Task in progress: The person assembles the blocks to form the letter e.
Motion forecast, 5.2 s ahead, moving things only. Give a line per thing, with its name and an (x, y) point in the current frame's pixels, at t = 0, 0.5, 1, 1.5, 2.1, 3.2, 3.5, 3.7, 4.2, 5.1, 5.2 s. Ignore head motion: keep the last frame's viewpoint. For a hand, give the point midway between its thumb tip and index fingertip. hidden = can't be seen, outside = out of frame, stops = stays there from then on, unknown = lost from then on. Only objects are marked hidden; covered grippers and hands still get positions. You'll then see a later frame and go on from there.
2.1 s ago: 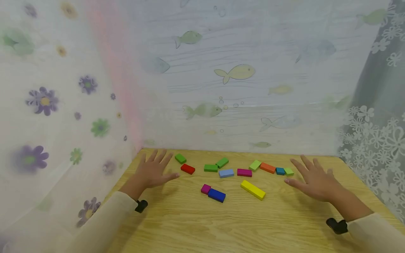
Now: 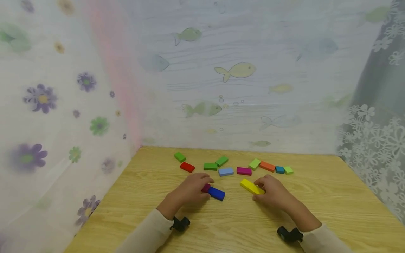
dark blue block: (216, 193) (216, 194) (218, 195) (220, 197) (222, 202) stops
long yellow block: (252, 188) (252, 188) (251, 190) (248, 196) (245, 201) (244, 205) stops
left hand: (209, 189) (210, 192) (210, 194) (213, 196) (214, 201) (215, 204) stops
right hand: (251, 192) (252, 192) (252, 193) (250, 198) (247, 203) (245, 207) stops

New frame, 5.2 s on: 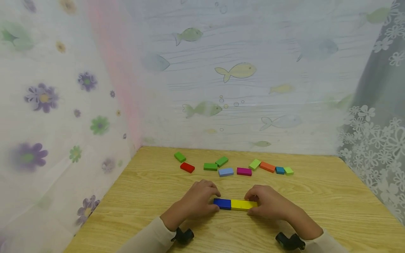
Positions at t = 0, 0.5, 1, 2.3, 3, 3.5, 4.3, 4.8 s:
orange block: (268, 167) (268, 167) (268, 167) (268, 167) (267, 167) (268, 167) (266, 172) (263, 182)
right hand: (243, 207) (242, 208) (242, 199) (267, 166) (266, 168) (267, 168) (266, 174) (262, 185)

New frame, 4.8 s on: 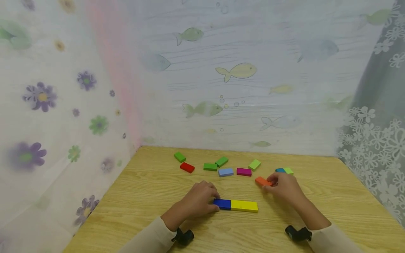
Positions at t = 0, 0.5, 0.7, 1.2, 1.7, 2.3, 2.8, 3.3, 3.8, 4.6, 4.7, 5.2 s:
orange block: (263, 183) (261, 188) (260, 189) (259, 192) (258, 193) (256, 195) stops
right hand: (262, 186) (260, 190) (259, 192) (257, 196) (258, 195) (257, 197) (256, 197) (255, 197) (255, 197) (256, 194) (256, 193) (259, 187)

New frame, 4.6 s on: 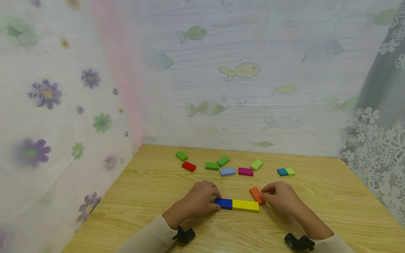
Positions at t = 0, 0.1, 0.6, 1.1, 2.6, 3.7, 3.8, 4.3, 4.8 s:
lime green rectangular block: (256, 164) (256, 164) (256, 164) (256, 164) (259, 171) (251, 174) (250, 174) (246, 177) (245, 180)
right hand: (257, 194) (258, 193) (261, 187) (257, 173) (259, 173) (251, 176) (250, 176) (246, 180) (245, 182)

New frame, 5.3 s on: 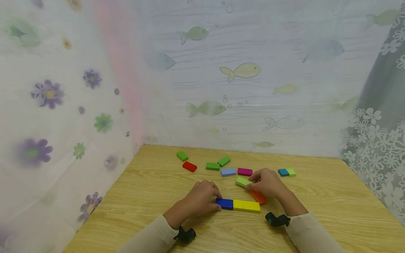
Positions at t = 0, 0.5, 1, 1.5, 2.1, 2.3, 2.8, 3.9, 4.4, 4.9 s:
right hand: (244, 185) (244, 186) (243, 186) (244, 188) (244, 188) (244, 188) (244, 188) (246, 178) (247, 173) (247, 171)

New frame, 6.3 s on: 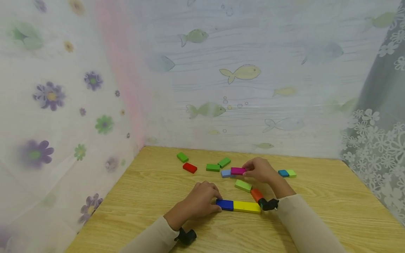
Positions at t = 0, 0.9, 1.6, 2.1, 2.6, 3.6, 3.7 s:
magenta rectangular block: (239, 171) (226, 178) (225, 183) stops
right hand: (240, 172) (228, 179) (227, 184) (228, 184) (229, 184) (234, 180) (237, 179)

